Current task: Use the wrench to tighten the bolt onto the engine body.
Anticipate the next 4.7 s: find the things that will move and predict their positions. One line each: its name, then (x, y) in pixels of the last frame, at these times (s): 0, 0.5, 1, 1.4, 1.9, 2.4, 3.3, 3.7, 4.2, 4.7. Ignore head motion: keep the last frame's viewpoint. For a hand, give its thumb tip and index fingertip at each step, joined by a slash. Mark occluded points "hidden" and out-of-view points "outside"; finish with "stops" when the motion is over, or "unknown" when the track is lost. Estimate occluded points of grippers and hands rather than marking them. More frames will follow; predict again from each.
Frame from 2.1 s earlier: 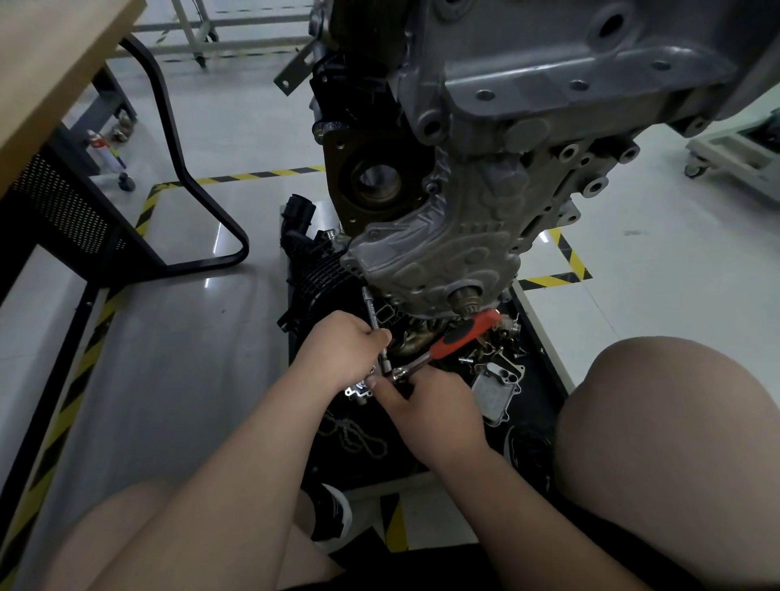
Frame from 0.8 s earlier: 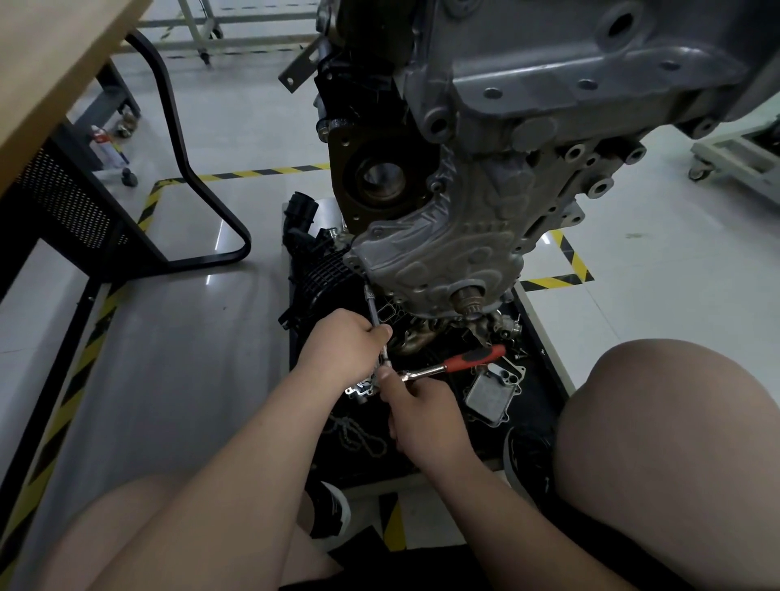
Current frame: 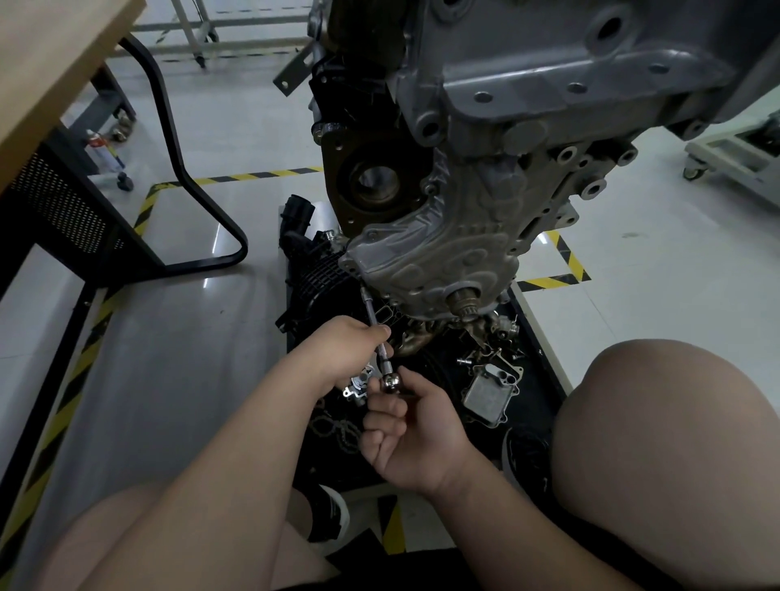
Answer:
ratchet wrench with red handle: (389, 377) (385, 378) (406, 381) (411, 377) (390, 376) (376, 372) (372, 374) (383, 379) (375, 380) (401, 377)
left hand: (387, 322)/(388, 354) (387, 330)/(379, 364) (383, 331)/(360, 359) (388, 326)/(362, 351) (381, 319)/(368, 346) (374, 311)/(377, 339) (354, 281)/(360, 300) (361, 275)/(351, 294) stops
right hand: (390, 365)/(371, 385) (388, 365)/(362, 393) (375, 371)/(369, 415) (388, 361)/(371, 407) (395, 360)/(366, 384) (383, 364)/(352, 408) (379, 364)/(349, 399) (385, 367)/(364, 391) (372, 366)/(354, 397) (362, 380)/(388, 412)

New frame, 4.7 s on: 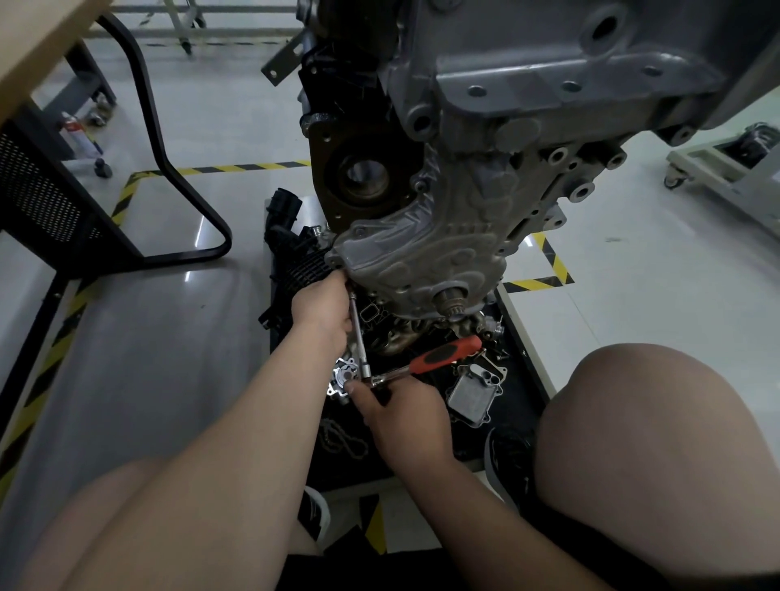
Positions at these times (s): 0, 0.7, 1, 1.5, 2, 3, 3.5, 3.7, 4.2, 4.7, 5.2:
ratchet wrench with red handle: (385, 377) (366, 374) (370, 373) (353, 374) (393, 375) (369, 373) (367, 375) (394, 376) (398, 373) (368, 375) (367, 375)
left hand: (347, 273)/(341, 288) (349, 271)/(341, 288) (351, 273)/(345, 290) (349, 274)/(343, 290) (348, 273)/(344, 290) (354, 273)/(352, 291) (364, 304)/(366, 333) (363, 303)/(368, 332) (366, 300)/(369, 331) (357, 306)/(368, 329) (360, 303)/(367, 328)
right hand: (346, 379)/(372, 412) (372, 358)/(349, 394) (376, 362)/(353, 386) (358, 361)/(335, 407) (363, 363)/(361, 407) (375, 356)/(352, 388) (372, 356)/(341, 395) (367, 362)/(362, 413) (374, 361)/(360, 402) (375, 357)/(348, 388) (375, 359)/(344, 396)

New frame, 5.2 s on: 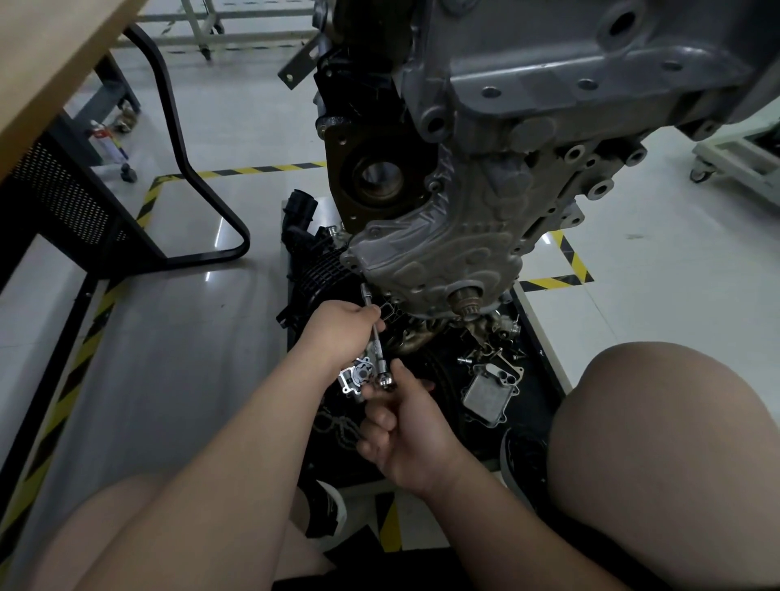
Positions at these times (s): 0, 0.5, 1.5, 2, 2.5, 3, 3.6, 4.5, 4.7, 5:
ratchet wrench with red handle: (383, 374) (389, 376) (395, 376) (395, 373) (417, 357) (408, 359) (415, 362) (417, 388) (441, 339) (469, 308)
handful of bolts: hidden hidden hidden hidden hidden hidden hidden (348, 335) (362, 347) (389, 355)
left hand: (375, 303)/(382, 327) (377, 302)/(383, 331) (380, 300)/(381, 328) (380, 298)/(380, 328) (381, 303)/(364, 342) (375, 299)/(367, 328) (375, 297)/(368, 327) (352, 313)/(364, 308) (375, 337)/(380, 321) (384, 323)/(390, 323)
right hand: (390, 358)/(360, 394) (393, 346)/(392, 405) (393, 360)/(366, 392) (390, 353)/(371, 387) (382, 338)/(398, 378) (369, 343)/(376, 396) (371, 350)/(365, 396) (401, 387)/(385, 413) (446, 343)/(423, 340) (460, 319)/(441, 294)

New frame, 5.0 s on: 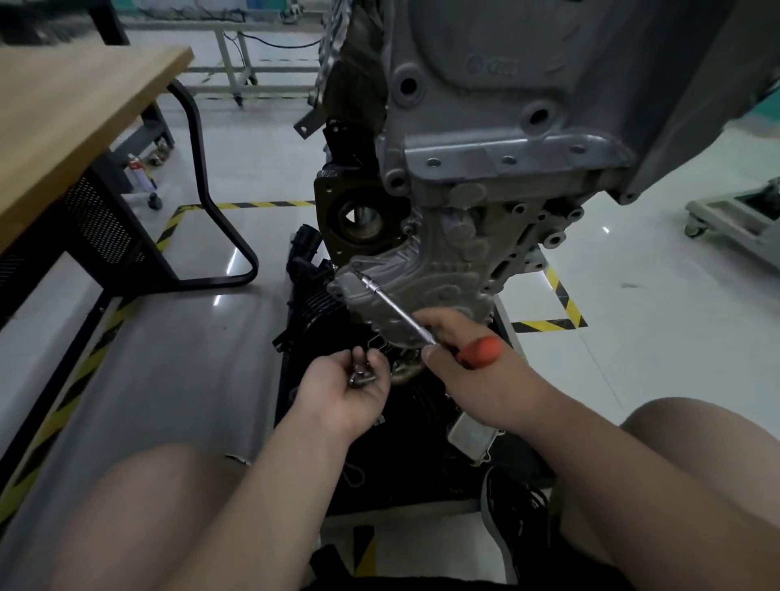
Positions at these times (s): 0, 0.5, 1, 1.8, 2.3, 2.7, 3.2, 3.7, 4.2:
ratchet wrench with red handle: (427, 335) (405, 365) (392, 367) (409, 342) (435, 346) (429, 366) (433, 376) (423, 408) (402, 398)
small steel bolt: hidden hidden hidden (395, 356) (356, 329) (343, 332) (350, 333) (375, 333) (369, 327)
handful of bolts: (361, 377) (366, 381) (375, 388) hidden hidden hidden hidden hidden hidden
left hand: (359, 347)/(363, 346) (370, 346)/(382, 342) (385, 359)/(399, 351) (396, 368)/(385, 373) (357, 328)/(357, 338) (339, 323)/(344, 329) (346, 324)/(350, 333) (373, 336)/(379, 343) (367, 326)/(370, 333)
right hand: (418, 344)/(403, 321) (384, 376)/(381, 367) (380, 369)/(367, 347) (400, 352)/(399, 345) (419, 346)/(407, 340) (421, 373)/(407, 364) (417, 376)/(407, 371) (391, 425)/(387, 419) (373, 403)/(375, 405)

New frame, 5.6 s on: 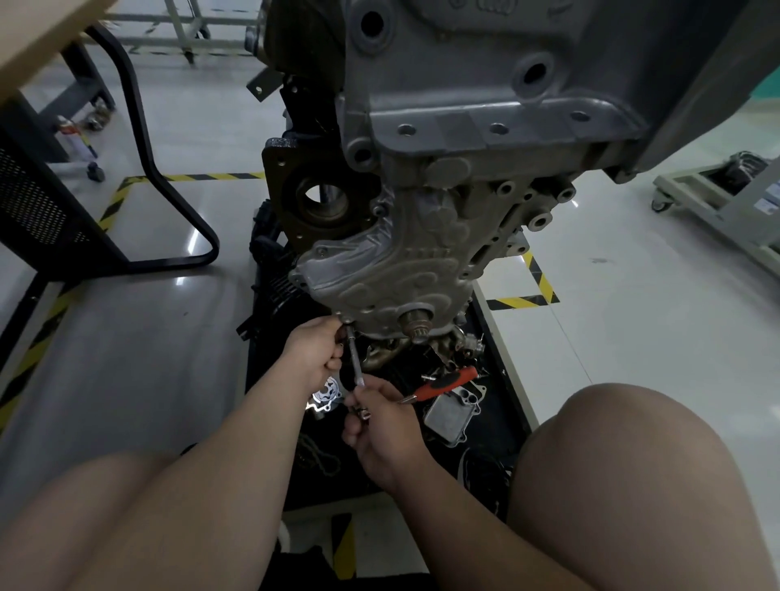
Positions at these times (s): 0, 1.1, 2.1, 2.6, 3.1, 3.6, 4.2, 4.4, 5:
ratchet wrench with red handle: (396, 397) (371, 403) (355, 410) (352, 412) (364, 405) (358, 411) (356, 411) (359, 415) (374, 412)
left hand: (343, 320)/(343, 326) (353, 367)/(361, 376) (350, 359)/(360, 385) (348, 368)/(358, 387) (352, 368)/(362, 398) (349, 364)/(362, 387) (352, 368)/(354, 396) (351, 369)/(343, 396) (353, 368)/(342, 400)
right hand: (351, 392)/(349, 385) (348, 397)/(337, 402) (358, 393)/(332, 416) (355, 396)/(337, 419) (348, 408)/(349, 395) (363, 401)/(333, 419) (367, 395)/(329, 434) (360, 396)/(329, 435) (352, 401)/(331, 434)

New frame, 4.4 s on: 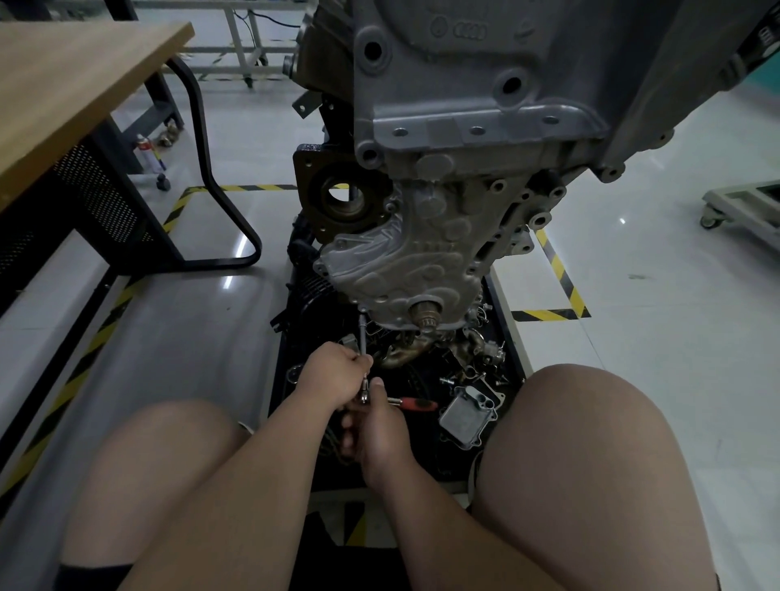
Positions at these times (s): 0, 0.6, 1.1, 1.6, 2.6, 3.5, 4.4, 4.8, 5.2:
ratchet wrench with red handle: (369, 396) (383, 394) (369, 391) (368, 390) (377, 387) (380, 390) (366, 390) (384, 390) (382, 389)
left hand: (366, 355)/(357, 379) (367, 353)/(355, 380) (370, 358)/(369, 383) (374, 357)/(366, 383) (377, 350)/(381, 372) (368, 359)/(359, 385) stops
right hand: (371, 378)/(341, 409) (363, 381)/(343, 410) (369, 380)/(353, 407) (370, 375)/(344, 395) (375, 383)/(355, 391) (355, 387)/(349, 386) (366, 373)/(346, 397) (358, 376)/(359, 418) (358, 380)/(358, 409)

